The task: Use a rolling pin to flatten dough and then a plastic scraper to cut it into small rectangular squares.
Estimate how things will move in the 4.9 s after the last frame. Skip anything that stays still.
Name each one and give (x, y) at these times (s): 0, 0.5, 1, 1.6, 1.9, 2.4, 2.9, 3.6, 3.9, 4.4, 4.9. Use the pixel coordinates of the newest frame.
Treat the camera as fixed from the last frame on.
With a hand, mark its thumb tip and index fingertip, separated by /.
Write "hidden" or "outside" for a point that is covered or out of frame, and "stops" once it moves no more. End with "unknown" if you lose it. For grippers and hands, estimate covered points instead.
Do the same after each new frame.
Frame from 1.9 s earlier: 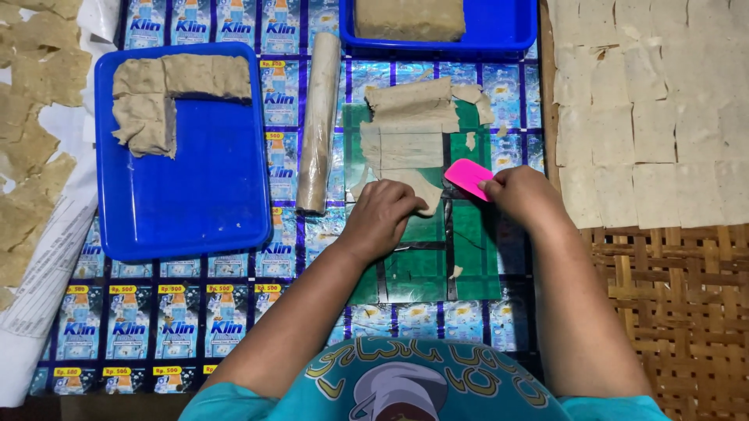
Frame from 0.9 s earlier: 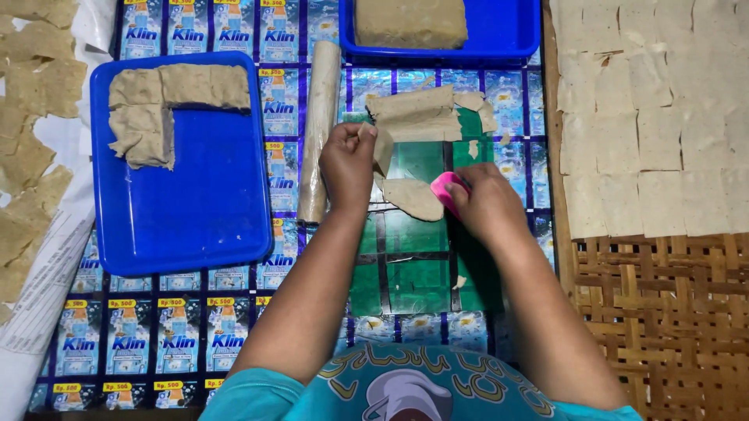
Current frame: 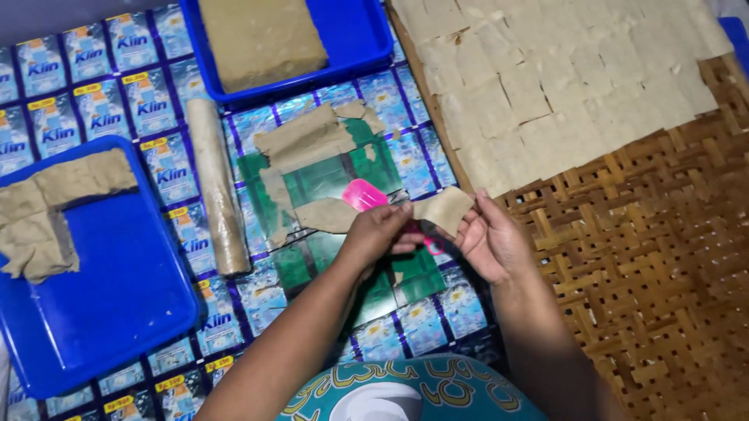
pink plastic scraper: (384, 212) (399, 203) (401, 202) (398, 203) (398, 203) (402, 201) (389, 197) (388, 189) (384, 214) (368, 237) (353, 291)
plastic-wrapped rolling pin: (218, 187) (218, 187) (218, 187) (218, 187) (218, 187) (218, 187) (218, 187) (218, 187) (218, 187) (218, 187) (237, 185)
cut dough rectangle: (444, 208) (713, 113) (719, 63) (712, 74) (709, 79) (704, 71) hidden hidden hidden hidden hidden
oval dough scrap: (328, 215) (328, 215) (328, 215) (328, 215) (328, 215) (328, 215) (328, 215) (327, 191) (330, 189) (327, 161) hidden
left hand: (407, 206)/(409, 216) (434, 224)/(435, 220) (437, 223)/(435, 219) (436, 224)/(436, 218) (437, 222)/(437, 217) (441, 225)/(442, 217) (350, 231)/(351, 228) (320, 224)/(305, 200) (324, 214)/(314, 206) (309, 163)/(306, 148) (246, 216)/(207, 183)
right hand: (485, 196)/(467, 198) outside/(734, 106) (745, 61)/(732, 61) (743, 79)/(731, 76) (746, 80)/(731, 81) (716, 80)/(707, 85) (402, 211)/(395, 190) (411, 201)/(396, 191) (399, 214)/(378, 211) (382, 238)/(366, 237) (352, 212)/(339, 205)

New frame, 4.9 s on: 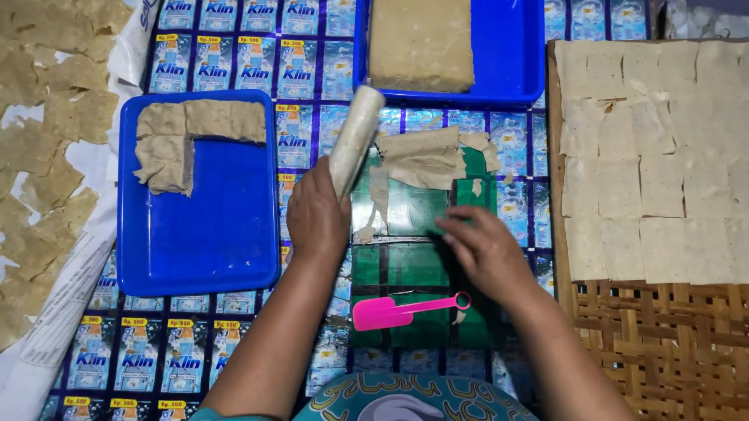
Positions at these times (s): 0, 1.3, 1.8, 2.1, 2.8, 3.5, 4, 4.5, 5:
plastic-wrapped rolling pin: (343, 166) (398, 234) (421, 226) (418, 196) (421, 164) (421, 172) (420, 177) (415, 181) (411, 201)
ragged dough sheet: (421, 157) (404, 179) (415, 160) stops
left hand: (343, 199)/(324, 158) (400, 250)/(412, 216) (390, 242)/(389, 207) (379, 215)/(380, 180) (397, 172)/(375, 155) (368, 144)/(367, 149) (370, 142)/(364, 137) (362, 150)/(359, 124) (370, 184)/(364, 159)
right hand: (449, 236)/(438, 225) (422, 178)/(408, 164) (464, 250)/(459, 210) (454, 215)/(456, 183) (460, 136)/(475, 145) (473, 145)/(476, 154) (469, 135)/(481, 120) (449, 134)/(461, 96) (445, 178)/(458, 150)

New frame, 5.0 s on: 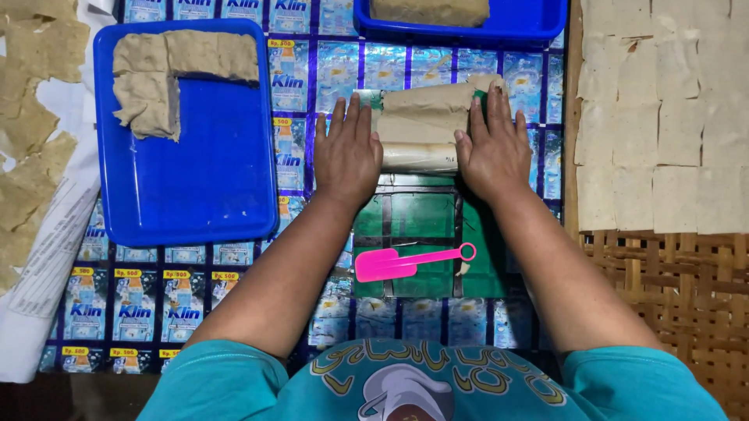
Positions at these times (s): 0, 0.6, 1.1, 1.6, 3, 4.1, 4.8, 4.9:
plastic-wrapped rolling pin: (418, 157) (418, 156) (417, 133) (416, 149) (421, 128) (411, 124) (426, 130) (427, 133)
left hand: (374, 136)/(367, 107) (376, 132)/(371, 105) (363, 83)/(348, 45) (374, 126)/(366, 92) (373, 84)/(361, 42) (362, 67)/(346, 33) (379, 98)/(365, 58) (384, 105)/(368, 69)
right hand: (457, 132)/(474, 99) (459, 129)/(473, 90) (460, 70)/(482, 24) (453, 122)/(464, 84) (454, 79)/(473, 38) (453, 67)/(471, 23) (466, 90)/(492, 51) (467, 105)/(494, 69)

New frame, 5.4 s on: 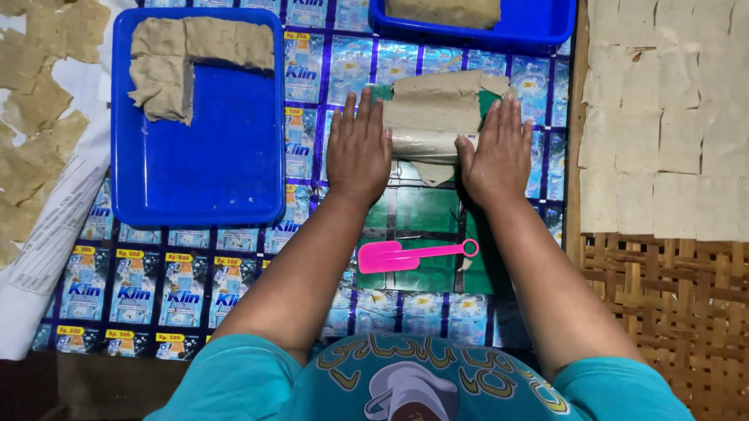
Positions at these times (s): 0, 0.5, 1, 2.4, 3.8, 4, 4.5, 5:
pink plastic scraper: (414, 254) (414, 254) (414, 254) (463, 211) (474, 122) (445, 146) (402, 183) (401, 153)
plastic-wrapped rolling pin: (424, 145) (423, 105) (423, 117) (341, 99) (343, 91) stops
left hand: (389, 133)/(379, 101) (377, 52)/(360, 6) (381, 87)/(369, 46) (347, 163)/(328, 130) (348, 156)/(353, 133) stops
right hand: (458, 138)/(496, 103) (463, 54)/(493, 14) (458, 87)/(481, 49) (458, 227)/(467, 224) (474, 139)/(484, 140) (447, 167)/(459, 165) (406, 201)/(416, 199) (408, 174)/(419, 175)

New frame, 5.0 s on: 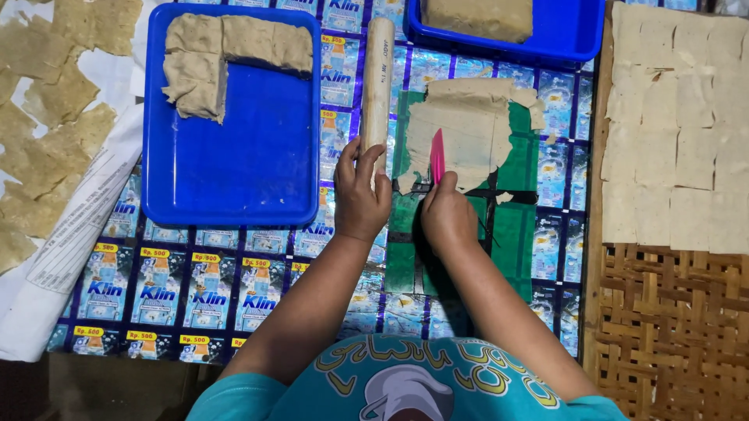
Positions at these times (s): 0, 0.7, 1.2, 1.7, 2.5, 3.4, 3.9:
pink plastic scraper: (438, 170) (498, 129) (567, 142) (561, 136) (523, 126) (524, 148) (536, 169)
right hand: (434, 188)/(444, 190) (494, 151)/(498, 127) (570, 149)/(572, 146) (566, 138)/(565, 138) (525, 127)/(530, 131) (532, 152)/(530, 150) (542, 170)/(541, 171)

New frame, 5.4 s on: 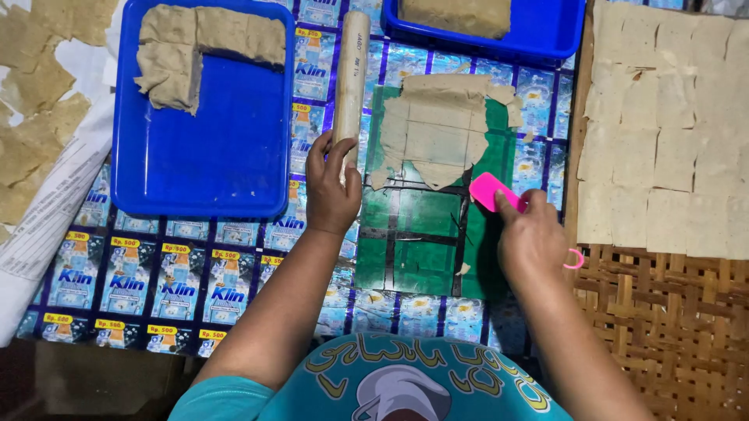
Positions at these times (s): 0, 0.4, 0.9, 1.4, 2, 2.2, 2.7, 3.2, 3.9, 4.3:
pink plastic scraper: (510, 205) (516, 145) (499, 200) (442, 208) (463, 235) (494, 224) (502, 212) (508, 173) (503, 191) (515, 195)
plastic-wrapped rolling pin: (350, 96) (349, 100) (348, 100) (353, 108) (381, 103) stops
cut dough rectangle: (435, 145) (435, 145) (435, 145) (435, 145) (435, 145) (435, 145) (435, 145) (456, 145) (440, 134) (436, 113)
left hand: (350, 165)/(356, 142) (349, 167)/(355, 143) (348, 166)/(354, 143) (353, 172)/(359, 149) (419, 202)/(419, 196) (412, 196)/(423, 186) (418, 200)/(431, 192) (469, 185)/(461, 147) (444, 130)/(437, 127) (459, 115)/(455, 108)
right hand: (514, 220)/(497, 200) (529, 153)/(509, 150) (496, 205)/(498, 217) (454, 239)/(448, 217) (474, 251)/(459, 227) (502, 239)/(491, 219) (510, 230)/(492, 220) (521, 184)/(517, 185) (501, 215)/(501, 197) (471, 152)/(441, 148)

